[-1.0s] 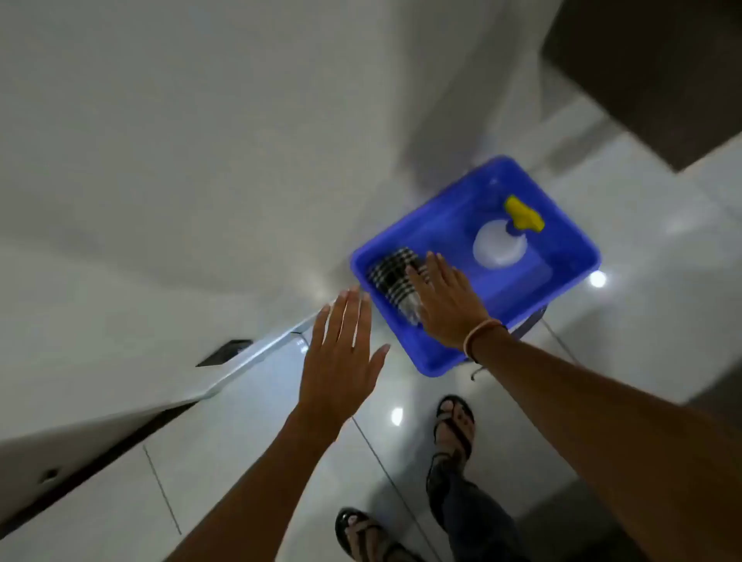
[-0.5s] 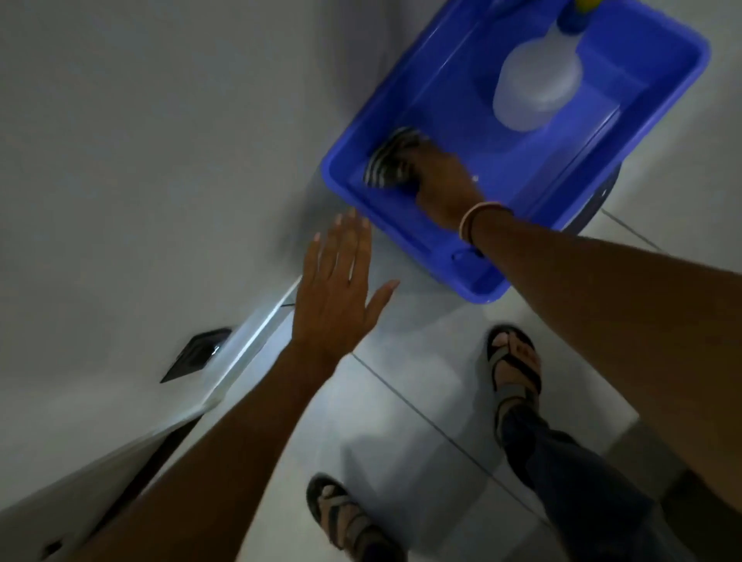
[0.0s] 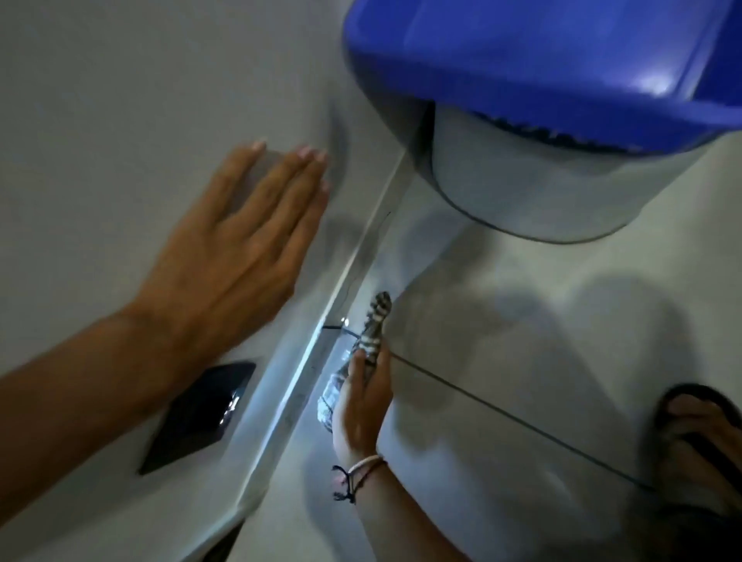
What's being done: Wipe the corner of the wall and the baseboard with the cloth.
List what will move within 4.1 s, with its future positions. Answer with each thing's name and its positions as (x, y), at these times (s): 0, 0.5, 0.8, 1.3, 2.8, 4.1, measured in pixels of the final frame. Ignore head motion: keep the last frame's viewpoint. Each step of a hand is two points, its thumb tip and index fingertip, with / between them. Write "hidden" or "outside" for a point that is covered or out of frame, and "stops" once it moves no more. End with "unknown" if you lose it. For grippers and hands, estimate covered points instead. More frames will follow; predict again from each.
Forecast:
black and white checkered cloth: (357, 353) (397, 184) (346, 302) (363, 264) (390, 212) (307, 386)
left hand: (277, 232)/(303, 158) (327, 235)/(350, 153) (321, 246)/(349, 166) (328, 247)/(352, 167) (332, 256)/(363, 173) (207, 431)/(163, 399)
right hand: (362, 356)/(367, 329) (383, 203)/(400, 190) (325, 309)/(357, 276) (336, 274)/(373, 248) (380, 209)/(398, 194) (275, 403)/(310, 360)

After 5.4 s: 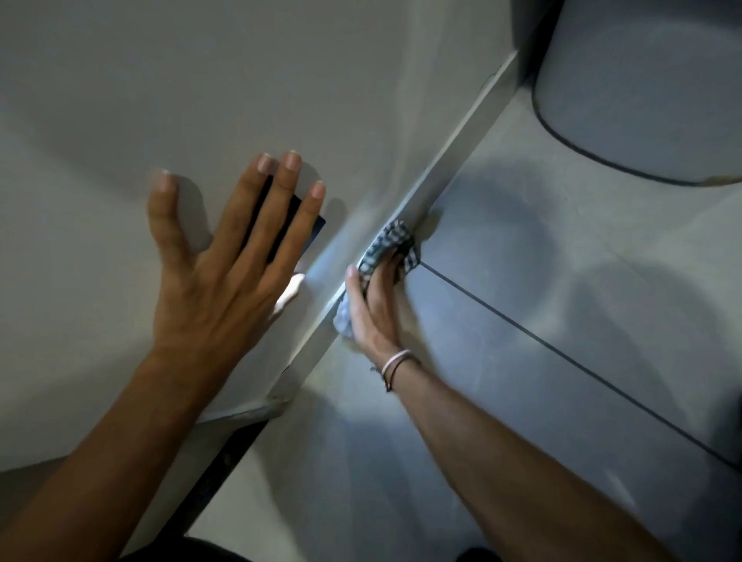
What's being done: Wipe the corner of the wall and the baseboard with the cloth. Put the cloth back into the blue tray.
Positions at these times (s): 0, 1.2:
black and white checkered cloth: (377, 264) (415, 222)
left hand: (289, 239)/(289, 178) (344, 184)/(333, 111)
right hand: (347, 266)/(390, 247) (413, 216)/(430, 197)

